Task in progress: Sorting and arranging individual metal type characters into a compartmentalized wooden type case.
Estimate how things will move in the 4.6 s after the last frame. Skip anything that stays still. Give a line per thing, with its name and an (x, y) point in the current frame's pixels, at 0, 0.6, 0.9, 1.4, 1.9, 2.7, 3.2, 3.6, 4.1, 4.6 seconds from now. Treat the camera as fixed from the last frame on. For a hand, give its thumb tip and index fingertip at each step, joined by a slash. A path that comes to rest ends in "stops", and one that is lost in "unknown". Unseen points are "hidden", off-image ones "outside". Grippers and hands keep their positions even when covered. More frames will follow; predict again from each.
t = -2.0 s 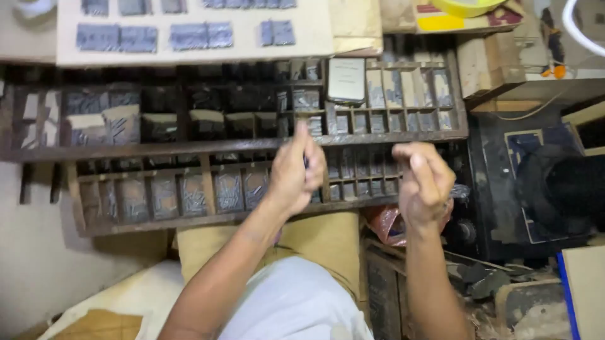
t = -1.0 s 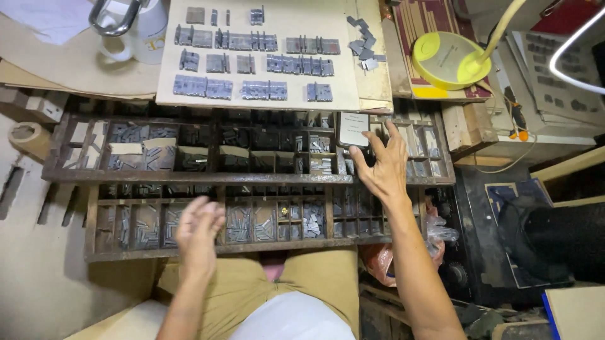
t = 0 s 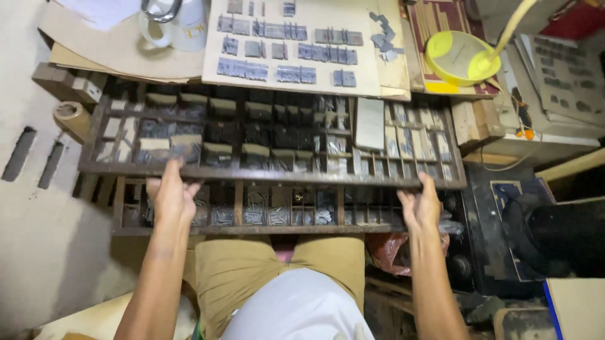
wooden type case with cardboard liners: (274, 115) (267, 169) (272, 173) stops
small row of metal type pieces: hidden hidden hidden hidden hidden hidden hidden (286, 228) (283, 231) (256, 233)
left hand: (181, 161)/(168, 170) (164, 237)/(148, 261) (174, 251)/(163, 269) (178, 245)/(180, 255) (142, 238)/(152, 237) (113, 227)/(120, 223) (132, 217)/(136, 214) (277, 234)/(287, 224) (281, 238)/(281, 217) (254, 240)/(264, 227)
right hand: (420, 170)/(417, 176) (427, 238)/(423, 234) (411, 245)/(410, 242) (413, 248)/(409, 250) (332, 230)/(333, 233) (311, 247)/(308, 248) (297, 248)/(297, 249) (293, 230)/(288, 222) (298, 231)/(293, 227) (271, 194)/(271, 188)

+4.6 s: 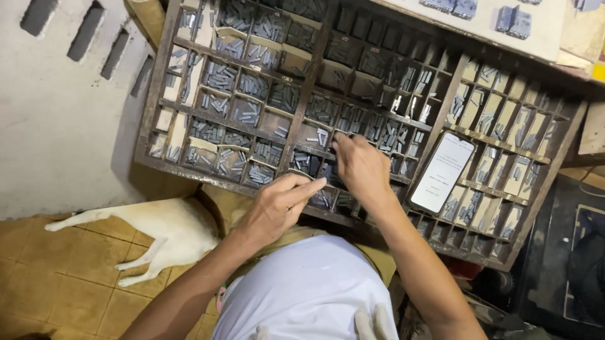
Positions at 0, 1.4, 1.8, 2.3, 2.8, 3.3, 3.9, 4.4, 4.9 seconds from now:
small row of metal type pieces: (314, 187) (326, 180) (321, 175) (320, 150) (298, 166) (285, 154) (312, 166) (354, 188) (358, 204)
left hand: (309, 194)/(325, 183) (323, 185)/(331, 172) (320, 179)/(323, 162) (317, 155)/(324, 148) (290, 169)/(299, 152) (279, 153)/(287, 146) (310, 167)/(313, 158) (349, 191)/(357, 182) (352, 207)/(362, 189)
right hand: (336, 148)/(336, 141) (339, 153)/(337, 138) (337, 149)/(335, 141) (338, 145)/(342, 133) (307, 168)/(307, 169) (303, 187)/(304, 193) (343, 182)/(334, 172) (381, 193)/(378, 184) (367, 197)/(359, 200)

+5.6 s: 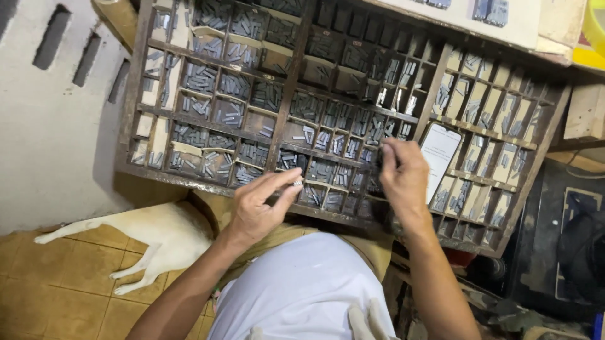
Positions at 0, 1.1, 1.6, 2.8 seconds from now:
small row of metal type pieces: (298, 182) (317, 192) (338, 207) (346, 200)
left hand: (296, 189)/(300, 173) (323, 190)/(322, 169) (337, 205)/(339, 185) (340, 199)/(352, 177)
right hand: (385, 148)/(379, 143) (364, 179)/(359, 177) (359, 202)/(353, 200) (345, 201)/(346, 193)

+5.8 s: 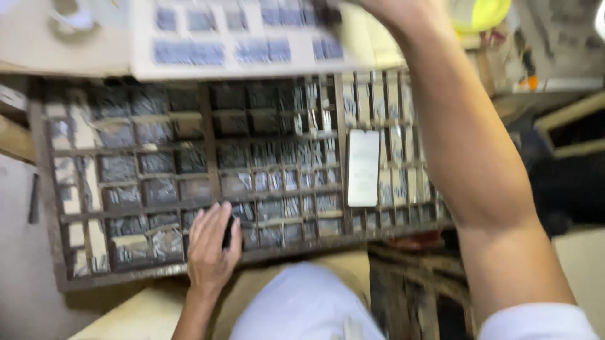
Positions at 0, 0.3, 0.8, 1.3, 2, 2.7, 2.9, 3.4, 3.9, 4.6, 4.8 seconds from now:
thin metal spacer: hidden hidden (378, 8) outside outside hidden hidden hidden hidden hidden hidden
small metal spacing slugs: hidden hidden hidden hidden hidden hidden hidden hidden (84, 193) (155, 206) (235, 221)
left hand: (236, 223)/(230, 208) (234, 224)/(229, 209) (233, 223)/(229, 209) (236, 228)/(230, 214) (235, 228)/(231, 215) (102, 232)/(107, 224) (76, 215)/(78, 194) (65, 214)/(79, 212) (73, 210)/(84, 201) (141, 212)/(158, 207) (212, 225)/(225, 213)
right hand: outside/(397, 16) outside (386, 14)/(385, 11) outside outside (328, 207)/(325, 196) (339, 219)/(337, 214) (330, 234)/(325, 226) (319, 245)/(314, 237) (277, 240)/(271, 236) (258, 235)/(250, 222)

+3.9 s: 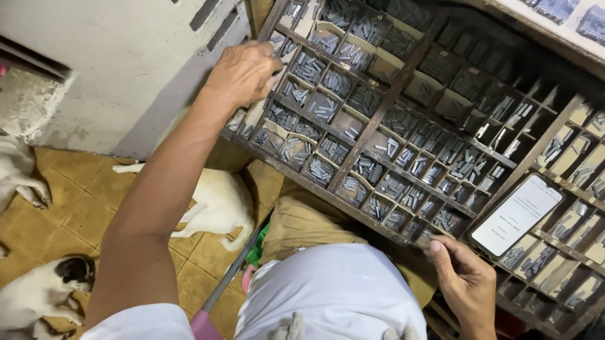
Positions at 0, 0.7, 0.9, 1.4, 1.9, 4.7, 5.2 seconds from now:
small metal spacing slugs: (275, 68) (351, 113) (411, 172) (424, 186) (452, 192) hidden hidden
left hand: (260, 76)/(271, 74) (340, 110)/(351, 115) (391, 160)/(403, 160) (419, 181)/(425, 178) (443, 202)/(455, 187) (296, 155)/(299, 150) (276, 143)/(282, 151)
right hand: (432, 248)/(431, 237) (419, 215)/(414, 208) (424, 199)/(423, 183) (436, 190)/(431, 180) (454, 201)/(444, 193) unknown

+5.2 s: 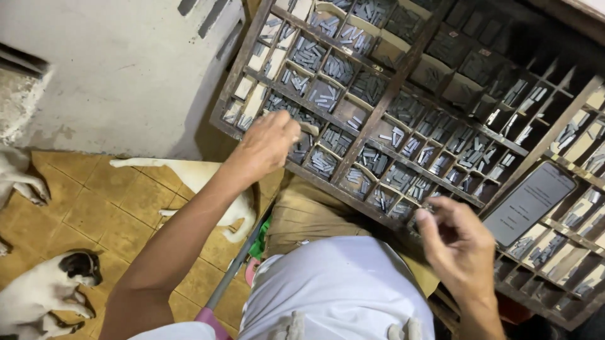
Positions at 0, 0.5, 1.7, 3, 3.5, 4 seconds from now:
small metal type piece: (299, 132) (354, 207) (411, 198) (401, 216) (394, 212) (392, 210)
left hand: (279, 136)/(286, 143) (334, 205)/(343, 207) (398, 200)/(404, 196) (299, 152)/(297, 154) (302, 153)/(303, 151) (276, 151)/(288, 160)
right hand: (425, 217)/(424, 206) (365, 220)/(361, 208) (432, 208)/(419, 200) (404, 218)/(400, 219) (399, 216)/(392, 214) (398, 214)/(391, 212)

